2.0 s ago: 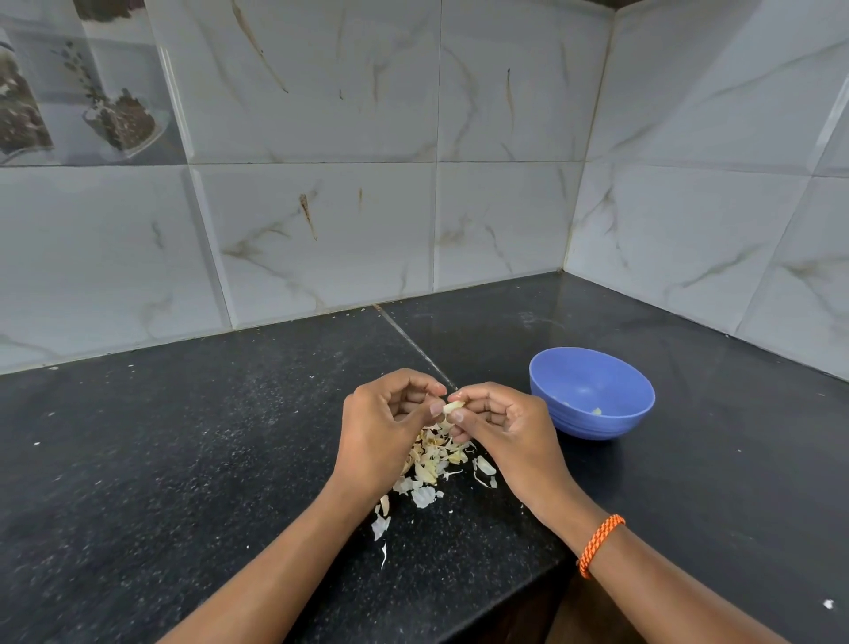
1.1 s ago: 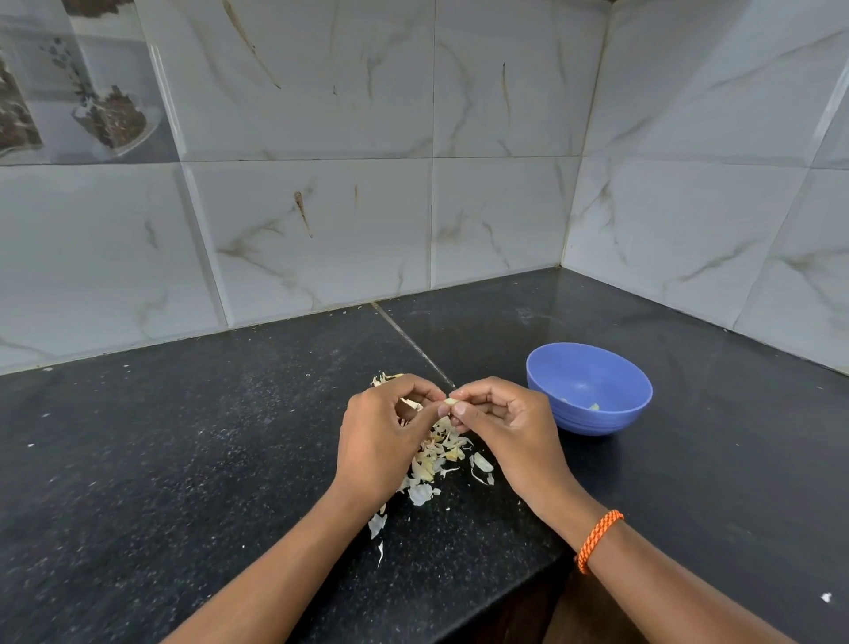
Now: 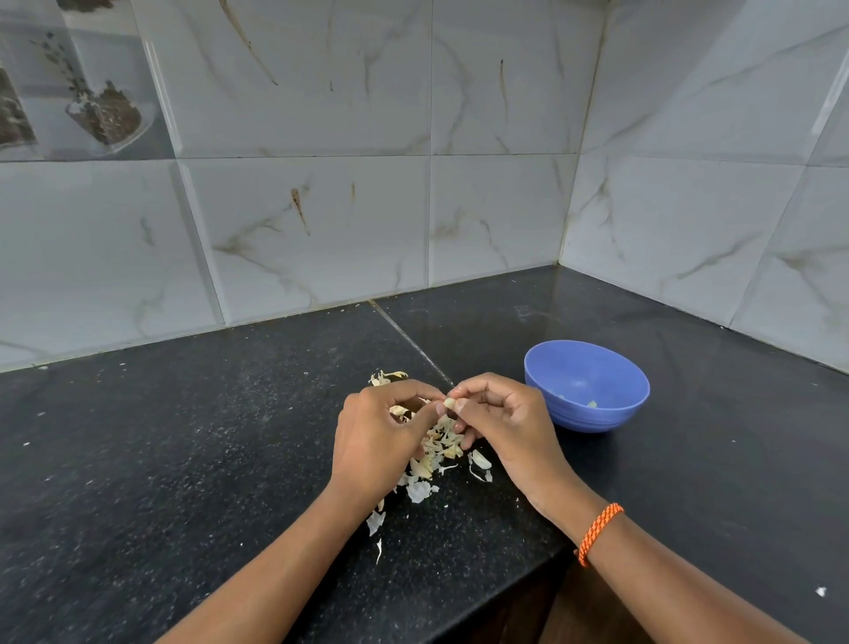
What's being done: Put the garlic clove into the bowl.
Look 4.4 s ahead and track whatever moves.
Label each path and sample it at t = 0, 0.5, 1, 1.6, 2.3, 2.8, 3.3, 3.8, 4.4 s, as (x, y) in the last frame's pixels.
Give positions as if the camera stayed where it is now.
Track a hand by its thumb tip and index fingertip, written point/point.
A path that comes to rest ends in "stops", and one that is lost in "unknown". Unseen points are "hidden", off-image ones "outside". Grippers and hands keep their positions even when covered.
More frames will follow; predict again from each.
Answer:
pale garlic clove: (450, 402) (486, 418) (471, 409) (451, 398) (444, 395) (441, 392) (437, 385) (444, 391) (450, 393)
left hand: (440, 399)/(446, 401) (421, 397)/(425, 405) (436, 405)/(443, 399) (448, 412)/(445, 404) (433, 392)/(442, 396) (433, 392)/(441, 395) (434, 389)/(436, 386) (443, 396)/(443, 383) (448, 402)/(450, 390)
right hand: (460, 403)/(455, 399) (492, 399)/(480, 409) (474, 397)/(455, 414) (454, 406)/(450, 394) (455, 397)/(448, 392) (453, 393)/(446, 392) (452, 390)/(447, 383) (452, 392)/(447, 374) (455, 393)/(454, 391)

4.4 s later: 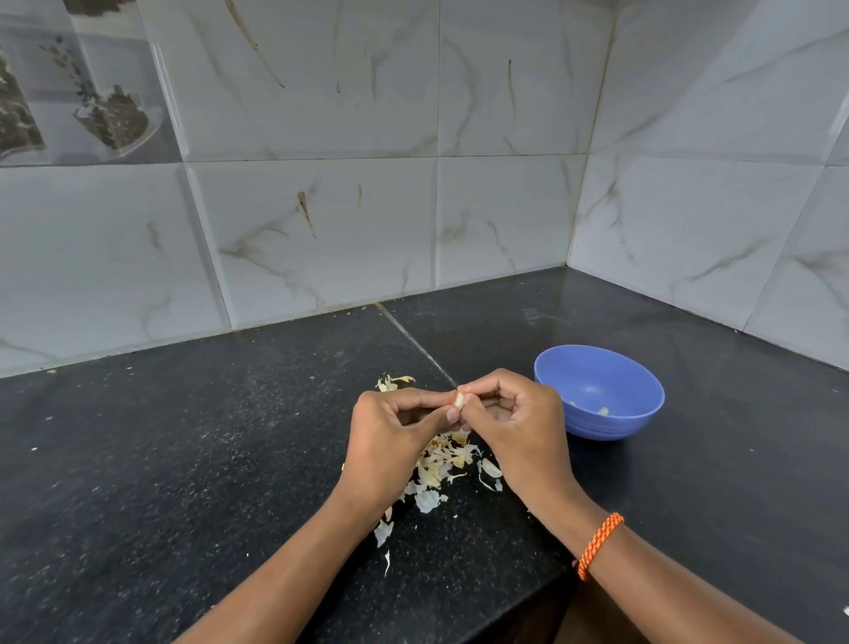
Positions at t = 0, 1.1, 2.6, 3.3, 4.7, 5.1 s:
pale garlic clove: (459, 400) (463, 402) (441, 383) (451, 389) (450, 399) (446, 403)
left hand: (457, 410)/(459, 396) (459, 409)/(463, 401) (438, 393)/(449, 389) (445, 399)/(453, 391) stops
right hand: (465, 400)/(463, 398) (468, 400)/(464, 396) (467, 388)/(458, 387) (462, 391)/(460, 390) (462, 396)/(459, 394) (458, 398)/(457, 378)

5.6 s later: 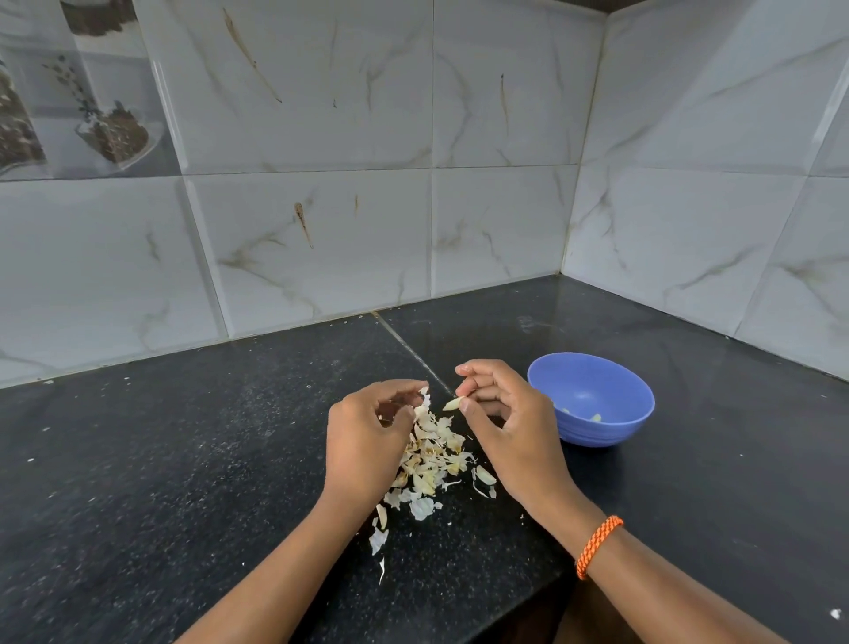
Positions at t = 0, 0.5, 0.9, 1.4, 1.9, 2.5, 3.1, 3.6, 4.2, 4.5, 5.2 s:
pale garlic clove: (454, 404) (562, 394) hidden hidden hidden hidden hidden hidden hidden hidden hidden
pale garlic clove: hidden hidden hidden hidden hidden hidden (403, 390) (408, 398) (441, 421) hidden hidden
left hand: (402, 409)/(423, 384) (418, 411)/(420, 410) (387, 404)/(401, 405) (374, 449)/(376, 438) (366, 433)/(378, 432) (393, 408)/(392, 427) (398, 389)/(400, 388) (400, 399)/(405, 393) (439, 423)/(428, 424) (418, 411)/(426, 413) (428, 421)/(438, 425)
right hand: (466, 399)/(459, 371) (573, 361)/(554, 348) (472, 400)/(459, 404) (375, 445)/(371, 430) (392, 416)/(390, 422) (415, 412)/(411, 405) (406, 423)/(429, 420) (436, 413)/(418, 421) (449, 417)/(443, 413) (474, 417)/(467, 425) (472, 423)/(458, 432)

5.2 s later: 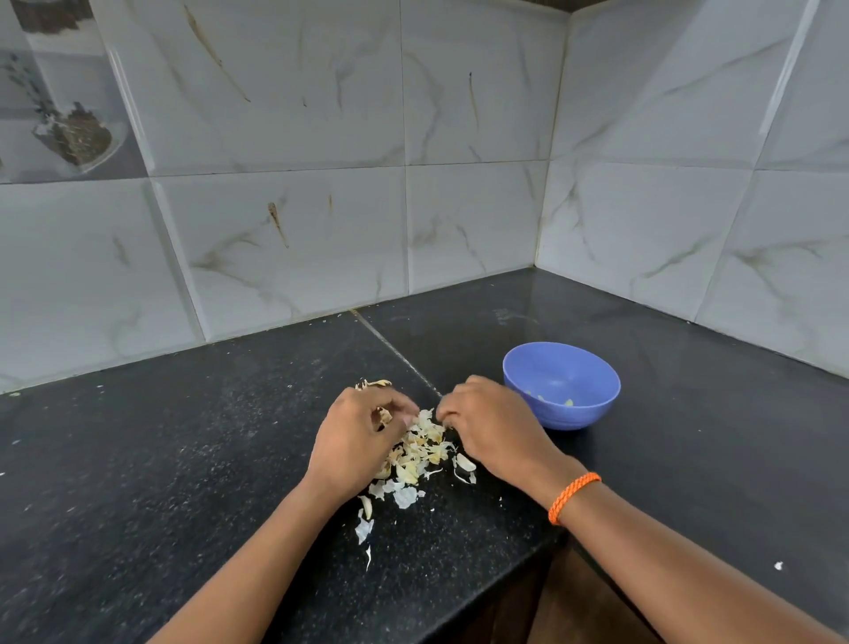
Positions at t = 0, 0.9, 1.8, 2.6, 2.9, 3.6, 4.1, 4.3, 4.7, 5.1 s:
pale garlic clove: hidden hidden (430, 412) (458, 411) (458, 396) (449, 403) (442, 409) stops
left hand: (408, 413)/(418, 417) (395, 422)/(391, 428) (408, 397)/(425, 411) (407, 406)/(414, 399) (405, 403)/(404, 396) (413, 412)/(425, 399) (436, 418)/(431, 414) (434, 419)/(432, 414) (428, 414)/(428, 416) (431, 415)/(435, 421)
right hand: (451, 413)/(438, 422) (405, 447)/(400, 451) (420, 421)/(418, 412) (457, 403)/(451, 405) (469, 389)/(458, 397) (462, 422)/(444, 429) (461, 405)/(452, 397) (458, 407)/(451, 402) (452, 409)/(439, 403) (455, 408)/(440, 404)

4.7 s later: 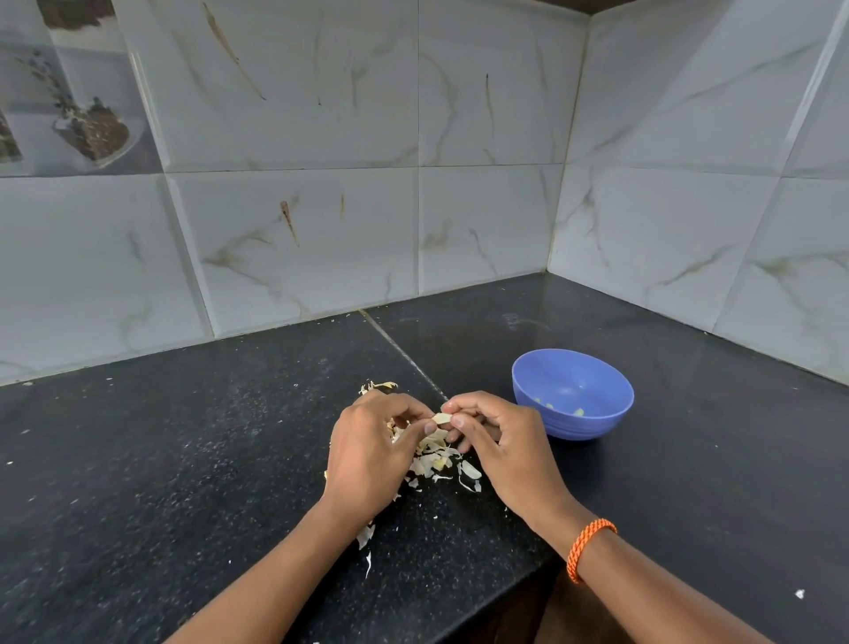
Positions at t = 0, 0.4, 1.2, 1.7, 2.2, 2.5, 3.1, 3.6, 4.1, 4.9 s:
pale garlic clove: (442, 418) (445, 420) (445, 405) (444, 408) (441, 411) (435, 412) (433, 420) (442, 412) (455, 412) (462, 415)
left hand: (434, 420)/(434, 422) (437, 420)/(440, 427) (424, 404)/(431, 411) (425, 412)/(424, 393) (430, 413)/(436, 411) (424, 412)/(422, 414) (427, 418)/(420, 429) (428, 419)/(434, 410) (433, 417)/(416, 423) (411, 403)/(424, 374)

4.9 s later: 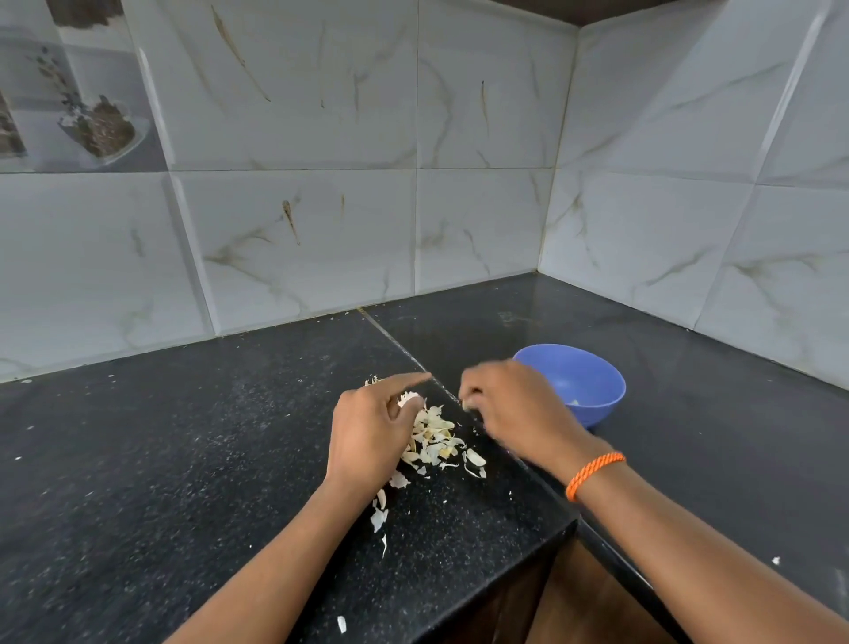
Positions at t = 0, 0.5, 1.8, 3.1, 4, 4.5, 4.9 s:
pale garlic clove: (467, 406) hidden (445, 408) (452, 397) (451, 394) (433, 384) (450, 390)
left hand: (419, 394)/(432, 367) (431, 397)/(436, 399) (443, 405)/(455, 415) (447, 401)/(452, 398) (453, 406)/(445, 405) (432, 386)/(429, 395) (444, 395)/(443, 401)
right hand: (474, 395)/(465, 403) (469, 429)/(458, 436) (462, 405)/(452, 401) (461, 396)/(457, 394) (462, 399)/(459, 400) (464, 396)/(458, 401) (450, 401)/(450, 394)

